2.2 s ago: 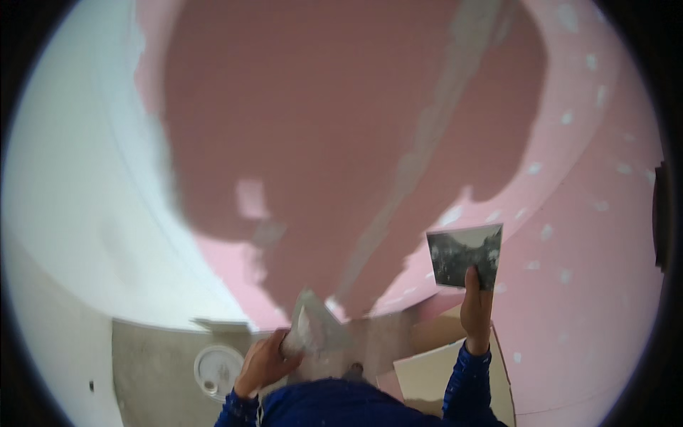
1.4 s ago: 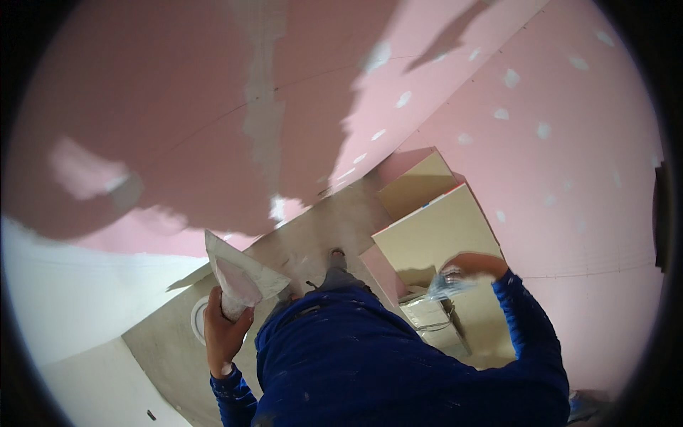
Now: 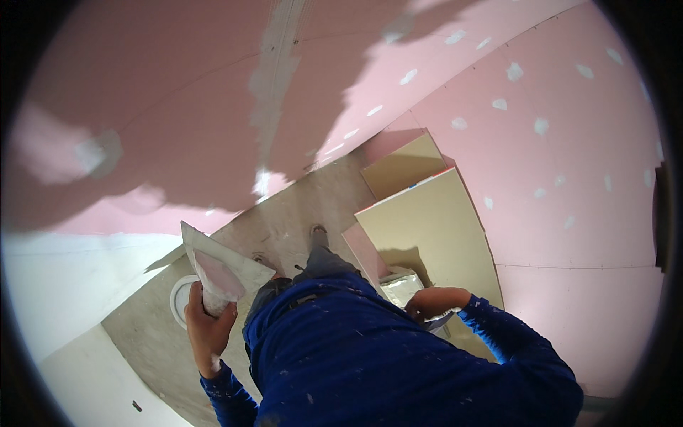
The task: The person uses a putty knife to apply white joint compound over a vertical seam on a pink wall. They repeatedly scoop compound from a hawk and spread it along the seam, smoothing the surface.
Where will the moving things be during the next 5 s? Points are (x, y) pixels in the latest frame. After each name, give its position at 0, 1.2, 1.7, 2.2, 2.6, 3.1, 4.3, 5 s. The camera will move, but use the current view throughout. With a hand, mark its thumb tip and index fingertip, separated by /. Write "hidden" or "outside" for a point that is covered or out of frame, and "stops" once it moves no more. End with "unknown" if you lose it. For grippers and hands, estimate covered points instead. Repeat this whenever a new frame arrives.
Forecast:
dark rectangular scraper blade: (438, 319) hidden hidden hidden hidden (459, 329) hidden hidden
right hand: (417, 321)/(406, 323) (450, 372)/(434, 368) (457, 374)/(444, 369) (455, 345)/(448, 341) (443, 331)/(433, 329) (449, 329)/(433, 335) (447, 365)/(433, 360) (415, 353)/(404, 341)

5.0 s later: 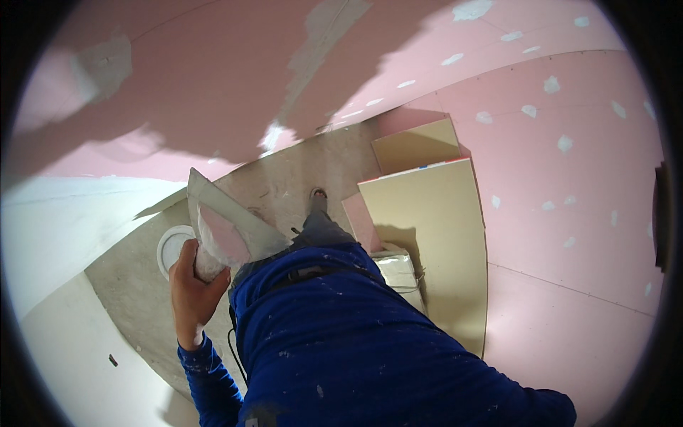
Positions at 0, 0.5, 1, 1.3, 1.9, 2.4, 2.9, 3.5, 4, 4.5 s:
triangular putty knife with handle: (223, 230) (222, 229) (222, 230) (222, 233) (224, 239) (278, 229) (330, 230) (365, 251) (372, 230) (381, 232)
dark rectangular scraper blade: hidden hidden hidden hidden hidden (447, 180) (404, 265) (454, 226) (470, 231) (431, 241)
left hand: (225, 268)/(207, 248) (224, 268)/(207, 244) (226, 268)/(207, 247) (224, 271)/(207, 251) (224, 275)/(209, 254) (264, 274)/(243, 250) (339, 279)/(311, 249) (352, 297)/(336, 266) (356, 286)/(331, 246) (362, 291)/(341, 253)
right hand: (410, 341)/(401, 326) (410, 344)/(401, 329) (409, 339)/(400, 325) (403, 328)/(395, 316) (418, 342)/(411, 340) (463, 172)/(454, 150) (402, 284)/(406, 267) (454, 232)/(456, 231) (468, 250)/(456, 254) (439, 253)/(416, 266)

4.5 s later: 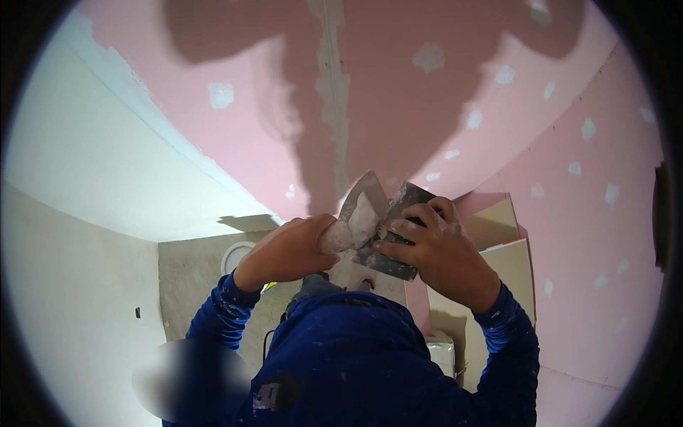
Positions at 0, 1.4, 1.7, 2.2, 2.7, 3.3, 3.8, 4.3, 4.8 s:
triangular putty knife with handle: (361, 217) (274, 206) (258, 204) (247, 193) (225, 179) (230, 176) (233, 180) (240, 190) (237, 190)
dark rectangular scraper blade: (401, 232) (383, 231) (364, 174) hidden hidden outside hidden outside hidden
left hand: (332, 257)/(329, 226) (269, 248)/(260, 228) (248, 239)/(247, 219) (228, 210)/(238, 195) (210, 197)/(220, 186) (212, 194)/(221, 186) (214, 190)/(227, 182) (220, 203)/(229, 191) (217, 208)/(226, 194)
right hand: (414, 251)/(383, 250) (394, 236)/(370, 226) (376, 185)/(374, 162) unknown

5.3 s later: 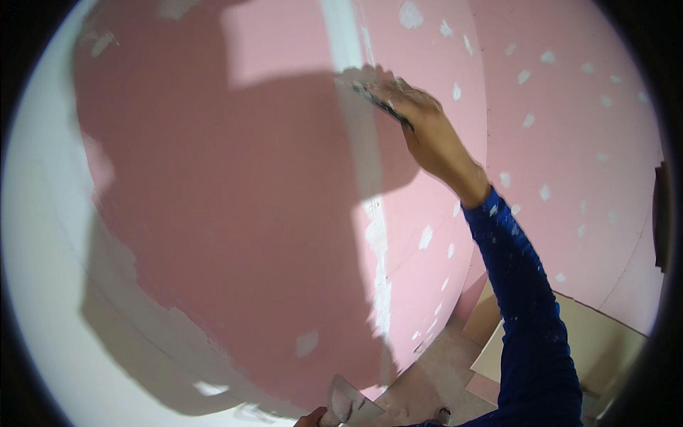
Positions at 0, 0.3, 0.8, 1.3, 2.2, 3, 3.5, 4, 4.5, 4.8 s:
triangular putty knife with handle: (347, 402) (352, 400) (350, 400) (354, 412) (345, 410) (353, 394) (338, 416) (343, 417) (343, 423) (349, 416)
dark rectangular scraper blade: (380, 101) (361, 26) (379, 143) (397, 243) (387, 213) (353, 248) (380, 189) (391, 259) (333, 242) (378, 189)
left hand: (337, 424)/(336, 411) (339, 420)/(336, 406) (338, 425)/(334, 405) outside/(337, 417) outside/(331, 420) outside/(336, 416) outside/(325, 422) outside/(327, 424) outside outside/(333, 424)
right hand: (406, 114)/(373, 91) (388, 40)/(364, 20) (399, 152)/(363, 137) (403, 254)/(390, 230) (386, 242)/(391, 226) (362, 263)/(367, 232) (390, 213)/(369, 183) (395, 269)/(386, 242) (348, 270)/(353, 242) (398, 211)/(379, 182)

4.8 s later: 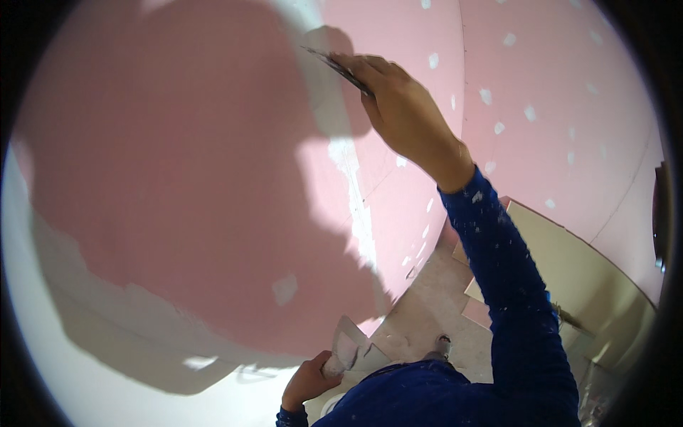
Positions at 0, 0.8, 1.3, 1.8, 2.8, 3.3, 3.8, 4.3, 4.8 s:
triangular putty knife with handle: (350, 347) (370, 312) (416, 306) (431, 304) hidden hidden hidden hidden hidden
dark rectangular scraper blade: (339, 70) (402, 227) (438, 279) (457, 243) outside hidden hidden hidden hidden
left hand: (344, 376)/(335, 358) (369, 345)/(354, 326) (423, 338)/(405, 322) (432, 344)/(413, 323) (380, 379)/(375, 374) (362, 388)/(348, 383) (358, 390)/(335, 386) (361, 391)/(340, 384) (367, 394)/(346, 390)
right hand: (367, 93)/(340, 61) (410, 245)/(387, 220) (451, 281)/(430, 279) (474, 258)/(464, 271) outside unknown

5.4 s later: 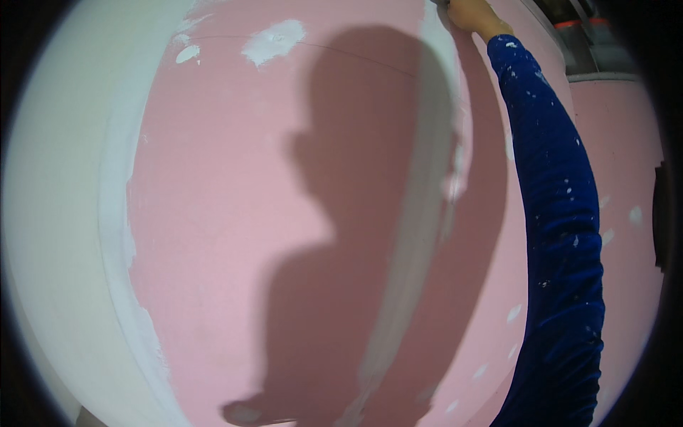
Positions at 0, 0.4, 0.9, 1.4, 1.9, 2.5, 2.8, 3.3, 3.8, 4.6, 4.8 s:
dark rectangular scraper blade: (441, 3) (456, 12) (440, 6) (437, 3) (452, 1) outside outside outside outside outside outside
right hand: (447, 7)/outside (476, 24)/(455, 7) (456, 16)/(442, 4) (465, 14)/outside (477, 9)/outside (472, 8)/outside outside outside outside outside outside

